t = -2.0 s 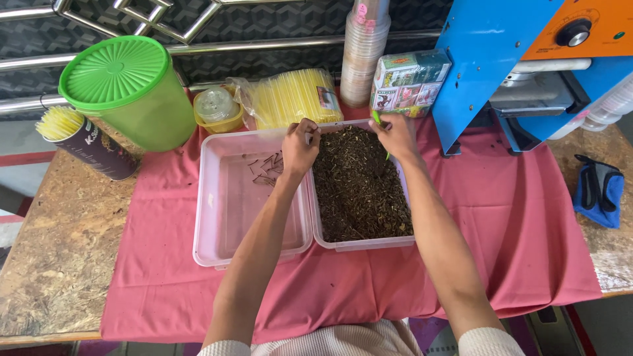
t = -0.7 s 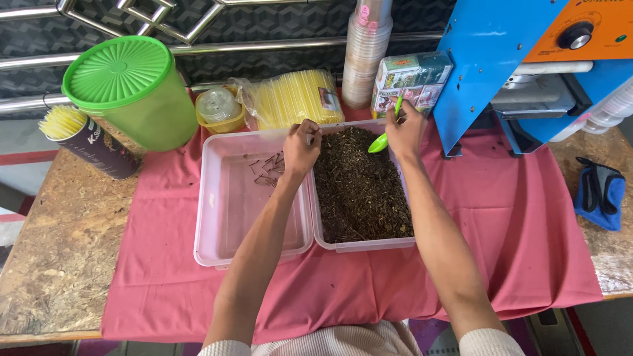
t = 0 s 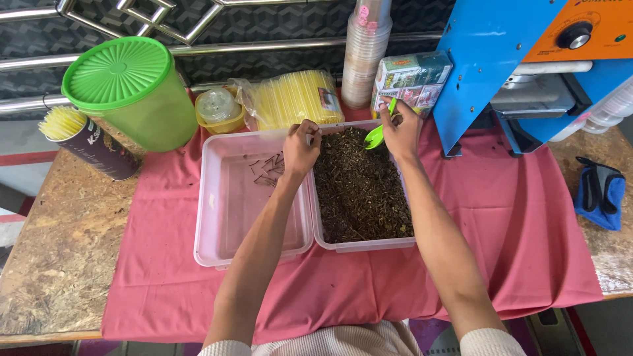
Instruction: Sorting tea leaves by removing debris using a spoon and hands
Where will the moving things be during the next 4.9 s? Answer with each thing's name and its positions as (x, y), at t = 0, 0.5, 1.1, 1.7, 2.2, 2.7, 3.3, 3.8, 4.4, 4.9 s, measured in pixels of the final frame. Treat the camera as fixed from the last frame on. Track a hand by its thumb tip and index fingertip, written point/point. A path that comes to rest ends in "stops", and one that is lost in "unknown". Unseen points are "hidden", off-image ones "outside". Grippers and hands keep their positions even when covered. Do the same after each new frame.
green plastic spoon: (380, 130) (380, 130) (378, 134) (371, 138) (368, 123) (357, 127) (352, 130) (353, 130) (354, 129) (359, 123)
left hand: (318, 132)/(316, 132) (318, 132)/(316, 132) (319, 133)/(317, 132) (320, 132)/(323, 130) (329, 136)/(334, 131) (335, 142)/(339, 137) (334, 142)/(338, 137) (335, 143)/(339, 141) (331, 137)/(331, 135) (329, 136)/(328, 133)
right hand: (383, 106)/(382, 96) (386, 107)/(383, 98) (382, 110)/(381, 103) (375, 113)/(373, 110) (377, 106)/(374, 100) (365, 112)/(361, 106) (357, 115)/(353, 109) (358, 116)/(354, 110) (358, 113)/(355, 108) (364, 112)/(360, 103)

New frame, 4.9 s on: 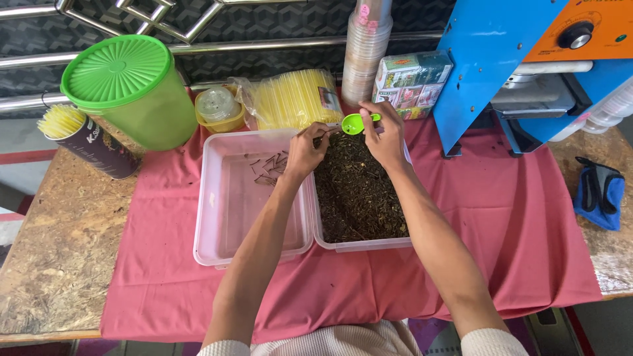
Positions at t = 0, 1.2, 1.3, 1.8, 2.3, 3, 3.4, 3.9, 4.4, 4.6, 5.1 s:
green plastic spoon: (359, 122) (348, 155) (348, 155) (348, 156) (347, 157) (351, 153) (352, 153) (352, 153) (354, 152) (355, 149) (361, 146)
left hand: (329, 135)/(328, 131) (325, 130)/(333, 126) (328, 130)/(332, 127) (333, 135)/(334, 129) (333, 134)/(334, 130) (329, 127)/(326, 125) (294, 129)/(293, 126) (258, 192)/(256, 192) (252, 194)/(255, 188) (268, 173)/(266, 171) (334, 147)/(334, 143)
right hand: (364, 110)/(361, 102) (343, 131)/(341, 125) (343, 131)/(340, 125) (342, 131)/(341, 126) (343, 132)/(340, 127) (348, 127)/(345, 125) (348, 128)/(348, 125) (350, 126)/(351, 124) (352, 126)/(351, 125) (355, 121)/(355, 130) (361, 115)/(357, 125)

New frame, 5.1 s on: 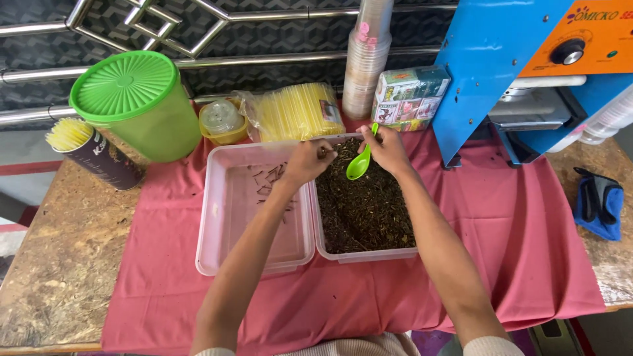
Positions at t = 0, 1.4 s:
green plastic spoon: (363, 158) (384, 148)
right hand: (363, 128)/(359, 137) (390, 114)/(383, 122)

